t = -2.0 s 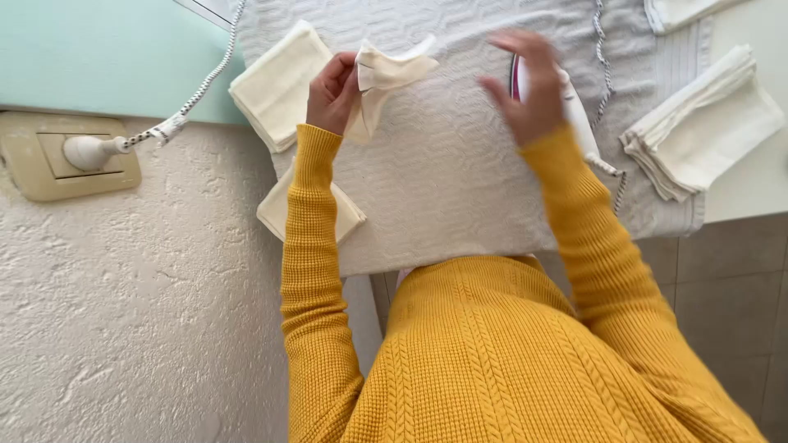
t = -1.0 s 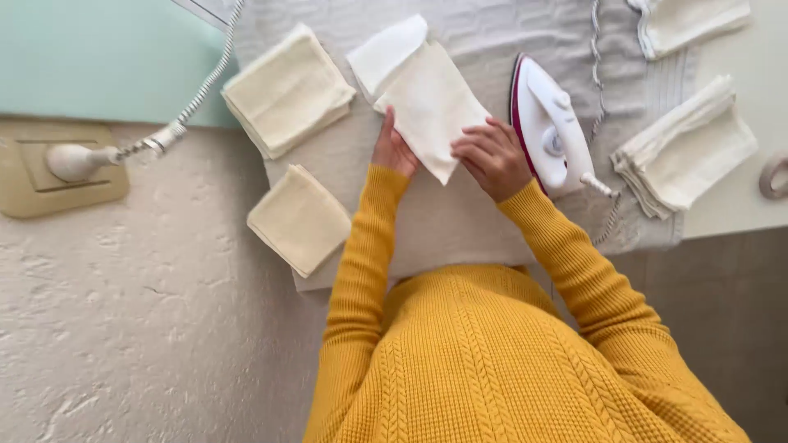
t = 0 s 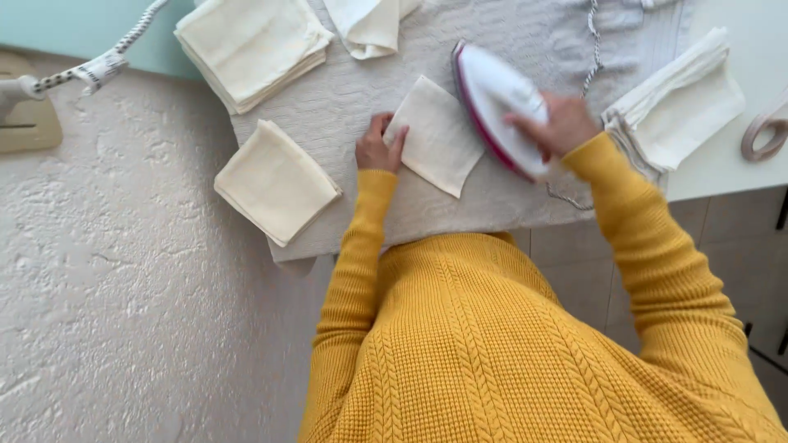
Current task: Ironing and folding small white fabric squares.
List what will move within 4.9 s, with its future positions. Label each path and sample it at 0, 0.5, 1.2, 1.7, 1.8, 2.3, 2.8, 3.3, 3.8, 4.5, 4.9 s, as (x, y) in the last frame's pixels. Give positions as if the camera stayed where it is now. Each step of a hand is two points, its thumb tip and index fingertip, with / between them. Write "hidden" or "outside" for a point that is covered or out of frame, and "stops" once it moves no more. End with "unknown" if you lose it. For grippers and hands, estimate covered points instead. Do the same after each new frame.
white and magenta iron: (505, 111) (454, 124) (434, 153) (427, 151) (431, 151) (428, 136) (424, 120) (432, 114) (426, 118) (418, 118) (434, 139)
white fabric square: (436, 135) (427, 166) stops
left hand: (406, 124)/(391, 115) (398, 138)/(376, 124) (398, 178)/(381, 161) (392, 177)/(375, 159) (391, 177)/(374, 159) (402, 157)/(372, 141) (401, 159)/(371, 140) (402, 159)/(372, 138) (401, 156)/(369, 137) (402, 163)/(373, 144) (406, 162)/(376, 146)
right hand: (506, 118)/(517, 109) (450, 132)/(468, 107) (434, 165)/(450, 135) (422, 162)/(446, 139) (429, 160)/(451, 137) (425, 139)/(450, 123) (418, 127)/(445, 116) (427, 124)/(454, 117) (422, 123)/(447, 104) (416, 128)/(445, 107) (429, 148)/(451, 117)

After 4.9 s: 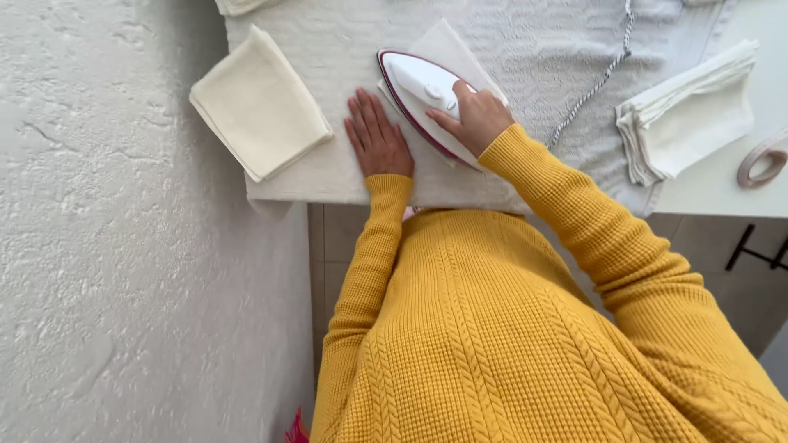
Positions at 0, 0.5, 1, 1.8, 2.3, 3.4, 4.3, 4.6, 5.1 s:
white and magenta iron: (431, 103) (429, 109) (424, 107) (422, 96) (446, 92) (477, 83) (550, 73) (588, 94) (588, 94)
white fabric square: (448, 62) (448, 62) (448, 62) (448, 62) (448, 62) (448, 62) (451, 84) (443, 62) outside
left hand: (397, 122)/(368, 94) (399, 124)/(372, 98) (396, 121)/(370, 94) (399, 121)/(373, 94) (397, 123)/(370, 94) (418, 112)/(389, 80) (420, 78)/(408, 68) (441, 30)/(417, 3) outside
right hand: (425, 110)/(455, 83) (424, 117)/(457, 101) (425, 121)/(457, 107) (428, 112)/(460, 95) (444, 94)/(476, 77) (476, 81)/(505, 70) (534, 54)/(559, 2) (481, 17)/outside outside

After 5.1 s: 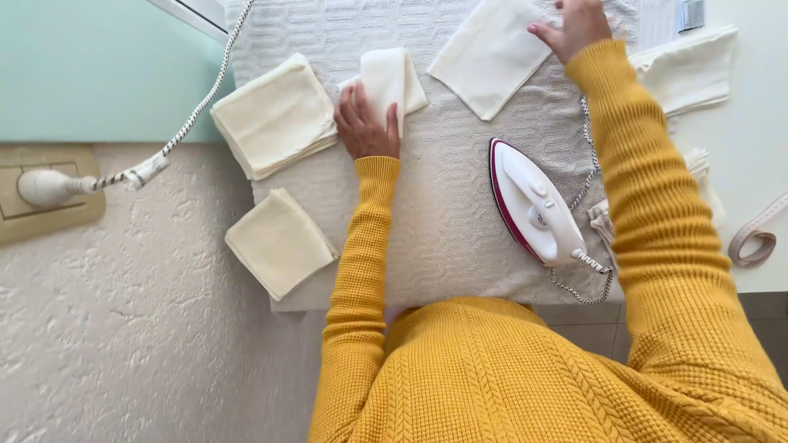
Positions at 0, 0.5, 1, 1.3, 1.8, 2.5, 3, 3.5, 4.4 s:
white and magenta iron: (534, 203) (534, 203) (534, 203) (534, 203) (534, 203) (486, 210) (400, 227) (380, 243) (365, 257)
white fabric square: (492, 52) (462, 68) (462, 68) (462, 68) (462, 68) (462, 68) (462, 68) (462, 68) hidden
white fabric square: (385, 84) (398, 117) (377, 221) (362, 263) (379, 237) (366, 244) (354, 267) (338, 262) (338, 262)
left hand: (398, 104)/(364, 84) (397, 121)/(385, 109) (354, 248)/(346, 234) (363, 238)/(359, 228) (356, 249)/(341, 235) (364, 263)/(342, 246) (375, 278)/(340, 262) (346, 286)/(336, 273) (339, 286)/(337, 279)
right hand: (531, 27)/(560, 8) (451, 137)/(442, 80) (407, 221)/(413, 215) (399, 264)/(406, 255) (396, 205)/(412, 196) (480, 223)/(495, 215) (388, 234)/(409, 226) (368, 249)/(391, 234) (352, 263)/(374, 243)

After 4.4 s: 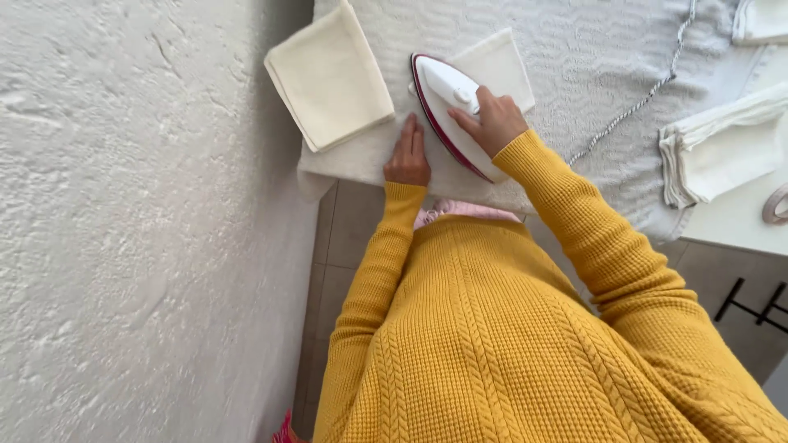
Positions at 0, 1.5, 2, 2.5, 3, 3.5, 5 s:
white and magenta iron: (454, 113) (449, 112) (443, 98) (453, 106) (455, 97) (456, 81) (487, 77)
left hand: (415, 136)/(416, 125) (408, 137)/(412, 135) (411, 136)/(412, 137) (415, 132)/(417, 134) (415, 130)/(417, 128) (418, 129)/(419, 127) (450, 99)/(433, 57)
right hand: (449, 107)/(476, 96) (442, 104)/(471, 97) (442, 103)/(474, 102) (448, 99)/(476, 91) (450, 102)/(480, 102) (452, 84)/(481, 88) (485, 72)/(514, 75)

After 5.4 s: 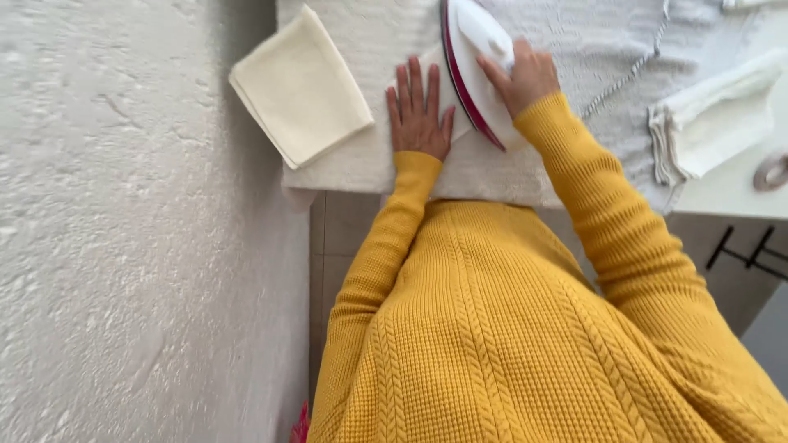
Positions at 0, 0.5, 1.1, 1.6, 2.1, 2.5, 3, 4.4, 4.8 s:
white and magenta iron: (481, 65) (491, 72) (492, 48) (500, 49) (516, 71) (561, 66) (467, 93) (442, 115) (436, 103)
left hand: (454, 104)/(432, 63) (460, 106)/(431, 67) (462, 90)/(449, 50) (463, 88)/(449, 47) (460, 91)/(447, 52) (456, 96)/(438, 57) (425, 156)/(399, 127) (420, 152)/(403, 125) (418, 152)/(404, 126)
right hand: (477, 61)/(508, 63) (486, 52)/(514, 49) (489, 40)/(518, 43) (496, 33)/(527, 28) (513, 52)/(540, 48) (556, 58)/(576, 71) (465, 83)/(494, 72) (439, 112)/(468, 102) (435, 104)/(467, 97)

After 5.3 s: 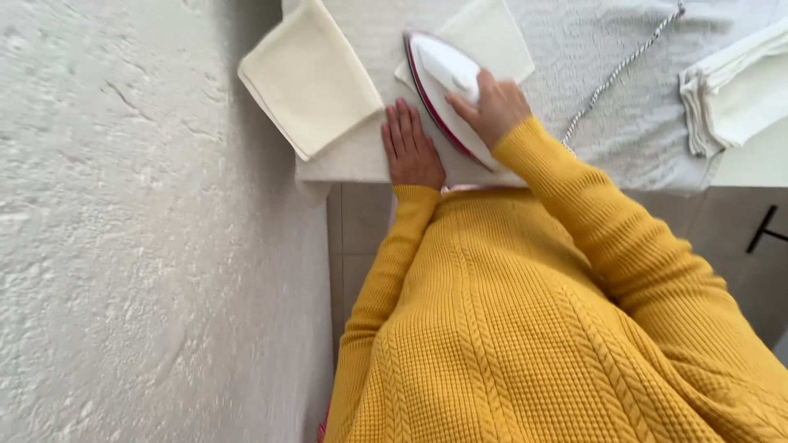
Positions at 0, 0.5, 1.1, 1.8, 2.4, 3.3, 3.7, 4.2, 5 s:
white and magenta iron: (448, 96) (460, 75) (473, 69) (495, 37) (602, 41) (659, 15) stops
white fabric square: (483, 47) (483, 47) (483, 47) (483, 47) (466, 60) outside outside outside outside
left hand: (426, 135)/(408, 107) (424, 136)/(406, 106) (442, 92)/(413, 58) (443, 87)/(415, 49) (430, 67)/(403, 53) outside outside outside outside
right hand: (445, 89)/(477, 75) (458, 71)/(492, 59) (471, 51)/(501, 42) (495, 22)/(524, 11) (614, 10)/outside outside outside outside outside

